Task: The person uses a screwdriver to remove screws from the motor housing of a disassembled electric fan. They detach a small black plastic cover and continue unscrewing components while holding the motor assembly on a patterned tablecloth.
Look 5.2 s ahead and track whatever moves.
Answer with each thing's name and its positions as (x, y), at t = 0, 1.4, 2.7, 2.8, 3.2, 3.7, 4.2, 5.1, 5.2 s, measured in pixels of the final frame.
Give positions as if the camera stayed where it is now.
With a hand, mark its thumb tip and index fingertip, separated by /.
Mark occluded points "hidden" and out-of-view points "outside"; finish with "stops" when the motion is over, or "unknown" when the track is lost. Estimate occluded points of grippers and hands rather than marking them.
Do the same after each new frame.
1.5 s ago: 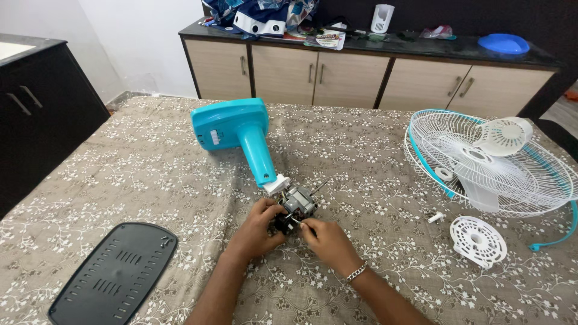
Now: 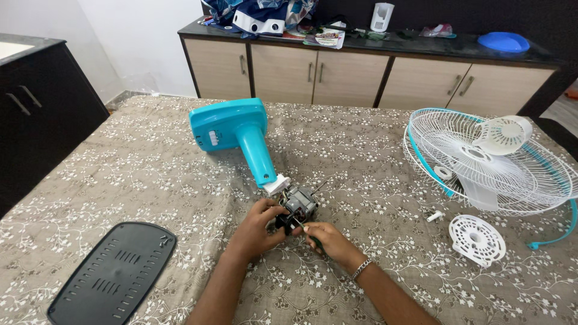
right hand: (307, 228)/(295, 235) (302, 227)/(304, 228) (308, 225)/(300, 235) (307, 225)/(300, 235) (307, 226)/(299, 237) (307, 226)/(299, 237) (307, 226)/(299, 236) stops

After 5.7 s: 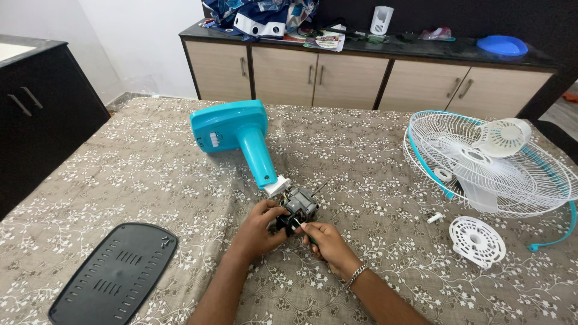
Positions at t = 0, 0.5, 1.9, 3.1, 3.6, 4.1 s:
green-handled screwdriver: (308, 234) (307, 235) (303, 227) (314, 220) stops
right hand: (306, 226)/(297, 234) (304, 227)/(296, 236) (297, 227)/(298, 230) (296, 223)/(297, 223) (294, 222)/(297, 224) (295, 228)/(301, 227)

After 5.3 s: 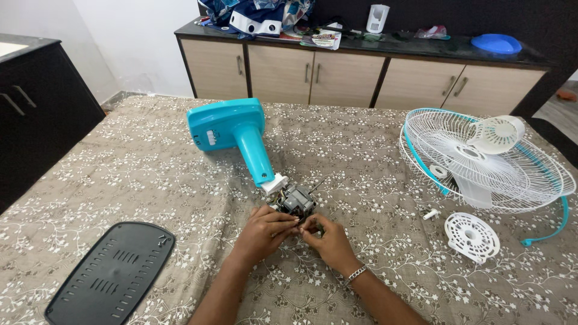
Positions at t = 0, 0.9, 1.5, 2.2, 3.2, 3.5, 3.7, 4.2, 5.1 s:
green-handled screwdriver: (316, 228) (352, 214) (349, 217) (338, 211) (333, 220) (333, 221) (333, 220) (342, 225) (412, 188)
small black plastic cover: hidden (309, 232) (262, 195) (293, 202) (300, 207) (302, 207) (303, 208) (314, 210) (391, 194)
left hand: (294, 233)/(296, 223) (297, 219)/(304, 209) (249, 194)/(255, 189) (279, 207)/(283, 202) (291, 215)/(290, 210) (291, 216)/(291, 211) (293, 218)/(292, 213) (303, 221)/(303, 216) (263, 206)/(259, 202)
right hand: (303, 233)/(304, 230) (345, 226)/(344, 218) (342, 225)/(352, 227) (320, 208)/(321, 214) (318, 210)/(314, 207) (318, 210)/(314, 209) (318, 208)/(317, 207) (326, 209)/(322, 206) (399, 194)/(398, 197)

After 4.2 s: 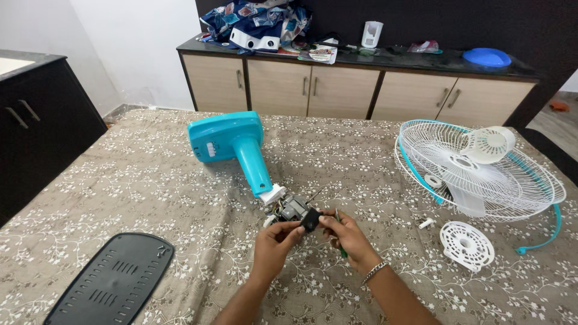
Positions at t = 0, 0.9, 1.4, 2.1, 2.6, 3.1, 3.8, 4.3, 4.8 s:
green-handled screwdriver: (340, 235) (409, 197) (343, 201) (293, 238) (312, 211) (314, 216) (337, 193) (330, 201) (350, 223)
small black plastic cover: (311, 219) (387, 203) stops
turquoise fan stand with motor: (249, 160) (249, 160) (249, 160) (249, 160) (249, 159) (240, 160) (215, 207) (210, 220) (211, 222)
left hand: (300, 231)/(300, 226) (261, 217)/(258, 213) (278, 240)/(273, 214) (267, 225)/(269, 216) (248, 180)/(256, 183) (257, 178)/(251, 184) (270, 207)/(259, 206) (260, 214)/(254, 216) (263, 230)/(263, 237)
right hand: (324, 219)/(319, 216) (396, 203)/(395, 206) (328, 204)/(332, 213) (284, 238)/(287, 243) (291, 221)/(314, 194) (296, 225)/(307, 204) (331, 209)/(319, 187) (321, 206)/(317, 199) (345, 217)/(338, 210)

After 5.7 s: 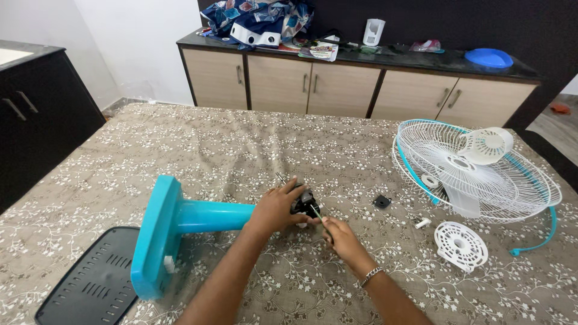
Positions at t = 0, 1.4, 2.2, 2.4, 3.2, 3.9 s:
green-handled screwdriver: (322, 222) (314, 216) (315, 217) (316, 220) (311, 213) (317, 221)
right hand: (327, 221)/(314, 226) (319, 218)/(309, 225) (320, 219)/(312, 226) (318, 215)/(318, 226) (312, 221)/(320, 226) (317, 226)/(325, 221)

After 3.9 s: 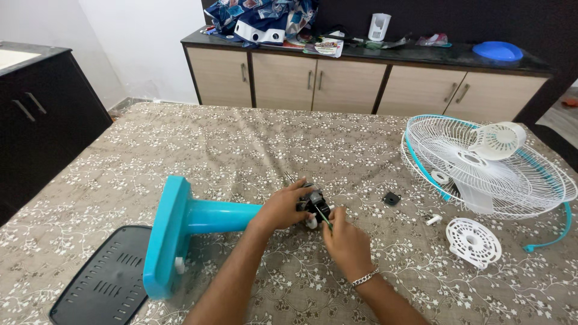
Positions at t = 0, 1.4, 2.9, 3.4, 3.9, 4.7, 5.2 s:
left hand: (309, 219)/(315, 187) (312, 208)/(314, 203) stops
right hand: (326, 224)/(334, 220) (334, 226)/(331, 236) (331, 227)/(330, 227) (335, 228)/(334, 228) (336, 222)/(331, 231) (331, 229)/(328, 227) (337, 221)/(322, 231)

